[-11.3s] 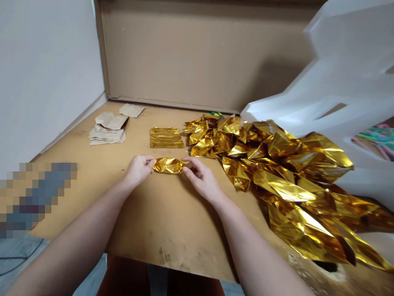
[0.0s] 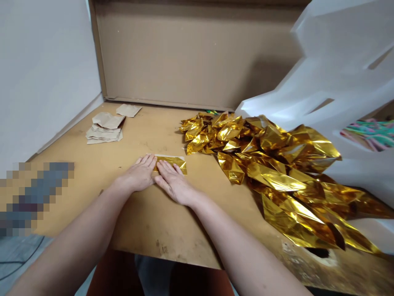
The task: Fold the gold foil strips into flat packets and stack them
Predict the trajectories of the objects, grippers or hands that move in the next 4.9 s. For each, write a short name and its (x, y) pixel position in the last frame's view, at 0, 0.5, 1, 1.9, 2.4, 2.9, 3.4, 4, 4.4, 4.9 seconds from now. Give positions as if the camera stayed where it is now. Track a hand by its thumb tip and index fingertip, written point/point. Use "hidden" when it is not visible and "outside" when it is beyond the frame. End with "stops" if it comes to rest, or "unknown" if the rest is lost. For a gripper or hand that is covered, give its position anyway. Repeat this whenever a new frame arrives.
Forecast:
left hand: (157, 176)/(155, 158) (176, 179)/(170, 160) (163, 173)/(155, 157) (172, 177)/(163, 158) (164, 174)/(156, 158) (158, 174)/(154, 158) (166, 174)/(158, 158) (161, 175)/(154, 158) (159, 175)/(155, 158) (160, 170)/(156, 159)
right hand: (152, 176)/(156, 162) (167, 171)/(172, 160) (167, 172)/(172, 159) (168, 171)/(172, 159) (169, 172)/(173, 160) (153, 174)/(155, 160) (168, 171)/(175, 159) (168, 172)/(173, 159) (153, 178)/(155, 163) (181, 165)/(179, 157)

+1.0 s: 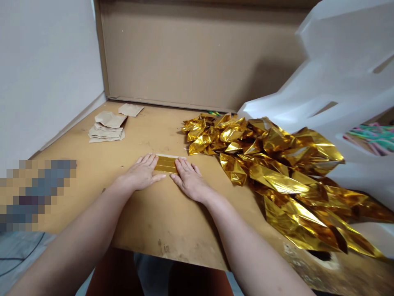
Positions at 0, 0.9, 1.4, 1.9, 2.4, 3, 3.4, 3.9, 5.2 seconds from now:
left hand: (165, 173)/(157, 157) (174, 177)/(166, 158) (166, 174)/(158, 158) (160, 175)/(156, 158) (168, 174)/(160, 158) (163, 175)/(156, 158) (161, 175)/(157, 158) (162, 170)/(158, 159) (145, 162)/(152, 153)
right hand: (169, 172)/(174, 160) (171, 172)/(174, 160) (171, 172)/(175, 160) (155, 174)/(158, 160) (171, 171)/(177, 160) (170, 172)/(175, 159) (155, 178)/(157, 163) (183, 166)/(181, 158) (187, 170)/(181, 169)

